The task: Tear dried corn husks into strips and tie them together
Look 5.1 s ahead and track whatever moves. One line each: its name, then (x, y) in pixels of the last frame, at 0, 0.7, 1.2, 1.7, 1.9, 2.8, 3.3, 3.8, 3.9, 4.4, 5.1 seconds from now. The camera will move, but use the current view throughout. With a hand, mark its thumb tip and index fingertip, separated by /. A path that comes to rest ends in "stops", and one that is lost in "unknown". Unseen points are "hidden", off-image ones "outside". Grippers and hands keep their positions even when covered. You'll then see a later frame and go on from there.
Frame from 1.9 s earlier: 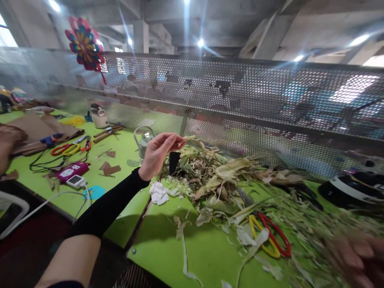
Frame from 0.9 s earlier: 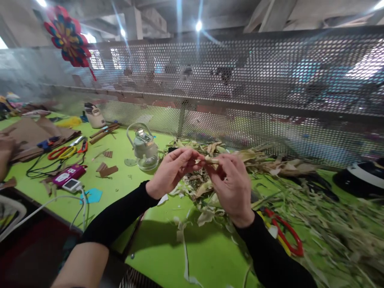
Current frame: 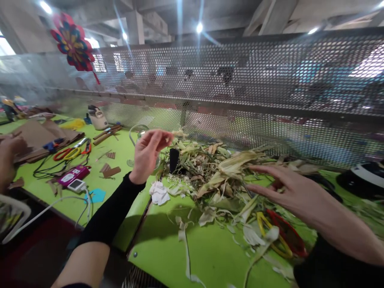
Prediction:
small knotted bundle of corn husk strips: (176, 134) (213, 170) (208, 186) (209, 176) (210, 177) (216, 183) (212, 190) (212, 200) (211, 201) (224, 208) (219, 203)
left hand: (164, 134)/(169, 136) (199, 163)/(203, 168) (216, 191)/(210, 190) (213, 180)/(205, 178) (212, 176)/(203, 175) (215, 195)/(212, 181) (216, 194)/(206, 178) (216, 204)/(204, 191) (216, 204)/(204, 190) (220, 205)/(211, 192) (217, 203)/(217, 198)
right hand: (244, 183)/(247, 170) (219, 170)/(215, 174) (206, 178)/(208, 184) (211, 175)/(210, 180) (213, 174)/(213, 177) (222, 170)/(221, 170) (214, 194)/(213, 192) (209, 214)/(210, 205) (211, 210)/(209, 200) (216, 208)/(212, 202) (218, 209)/(217, 204)

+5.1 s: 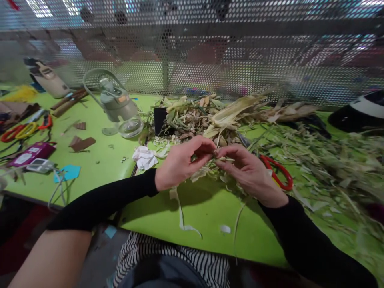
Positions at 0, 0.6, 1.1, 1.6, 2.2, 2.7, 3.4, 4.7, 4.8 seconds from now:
small knotted bundle of corn husk strips: (216, 154) (211, 148) (210, 155) (217, 151) (213, 153) (216, 158) (211, 153) (212, 157) (211, 159)
left hand: (213, 155)/(214, 150) (207, 153)/(212, 144) (207, 156)/(217, 149) (209, 155)/(215, 148) (208, 149)/(205, 152) (214, 149)/(209, 158) (207, 141)/(203, 147) (210, 145)/(208, 149) (211, 148)/(209, 152)
right hand: (215, 161)/(213, 157) (210, 156)/(208, 152) (208, 158)/(205, 157) (217, 151)/(218, 163) (221, 155)/(221, 158) (230, 149)/(229, 158) (221, 150)/(221, 157) (220, 158)/(217, 164) (222, 156)/(219, 160)

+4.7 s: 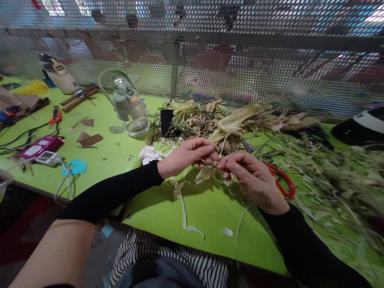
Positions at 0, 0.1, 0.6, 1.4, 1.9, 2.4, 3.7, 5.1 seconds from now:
left hand: (216, 149)/(214, 153) (217, 153)/(215, 156) (223, 161)/(213, 157) (219, 166)/(224, 161) (216, 161)/(220, 154) (214, 157)/(215, 156) (215, 153)/(209, 160) (210, 143)/(205, 153)
right hand: (227, 163)/(223, 168) (228, 160)/(225, 165) (218, 156)/(219, 161) (220, 157)/(219, 156) (218, 159)/(214, 158) (219, 159)/(217, 163) (213, 162)/(212, 162) (224, 158)/(222, 161)

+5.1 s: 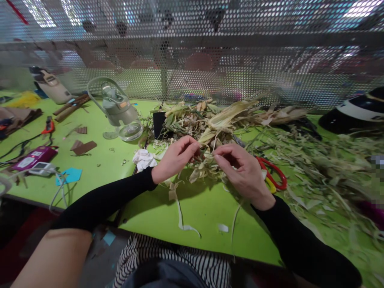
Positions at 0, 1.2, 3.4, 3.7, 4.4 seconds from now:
small knotted bundle of corn husk strips: (206, 154) (200, 142) (203, 156) (201, 156) (192, 146)
scissors with red and yellow handles: (266, 170) (266, 170) hidden outside (228, 170)
left hand: (200, 142)/(196, 151) (186, 125)/(183, 133) (203, 158)/(201, 155) (201, 157)/(199, 156) (191, 148)/(190, 148)
right hand: (214, 155)/(213, 157) (213, 151)/(212, 147) unknown

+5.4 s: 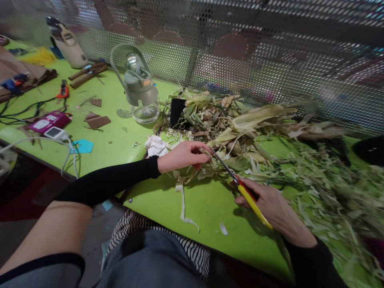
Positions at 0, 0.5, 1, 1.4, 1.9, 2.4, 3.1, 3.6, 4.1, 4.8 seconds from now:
small knotted bundle of corn husk strips: (209, 152) (208, 144) (213, 145) (217, 149) (213, 153) (210, 149) (212, 142) (212, 146) (217, 158) (224, 177)
scissors with red and yellow handles: (239, 184) (251, 186) (248, 189) (248, 191) (244, 191) (246, 189) (249, 185) (242, 183) (249, 173) (248, 173)
left hand: (210, 159)/(211, 158) (211, 146)/(212, 143) (206, 149)/(215, 139) (200, 150)/(217, 145) (198, 151)/(219, 143) (212, 154)/(213, 140) (206, 142)/(204, 140) (208, 146)/(207, 142) (211, 157)/(211, 157) (220, 175)/(213, 176)
right hand: (229, 191)/(229, 183) (243, 195)/(234, 191) (250, 204)/(233, 198) (248, 204)/(233, 198) (238, 198)/(233, 199) unknown

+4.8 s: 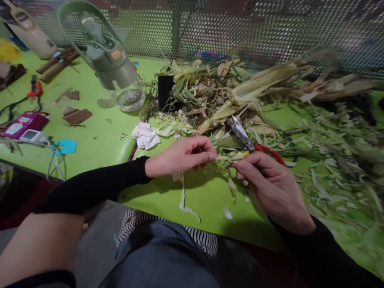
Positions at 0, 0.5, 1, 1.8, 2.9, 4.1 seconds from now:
small knotted bundle of corn husk strips: (224, 158) (222, 159) (221, 171) (207, 135) (212, 145) (207, 138)
scissors with red and yellow handles: (252, 147) (252, 147) (252, 147) (253, 151) (241, 132) (249, 150)
left hand: (220, 156)/(211, 159) (230, 170)/(222, 160) (222, 177)/(220, 173) (213, 137)/(208, 132) (224, 154)/(212, 157) (211, 139)/(208, 137)
right hand: (235, 160)/(236, 171) (227, 160)/(230, 172) (225, 174)/(237, 194) (255, 153)/(273, 154) (217, 139)/(218, 144) (241, 149)/(246, 147)

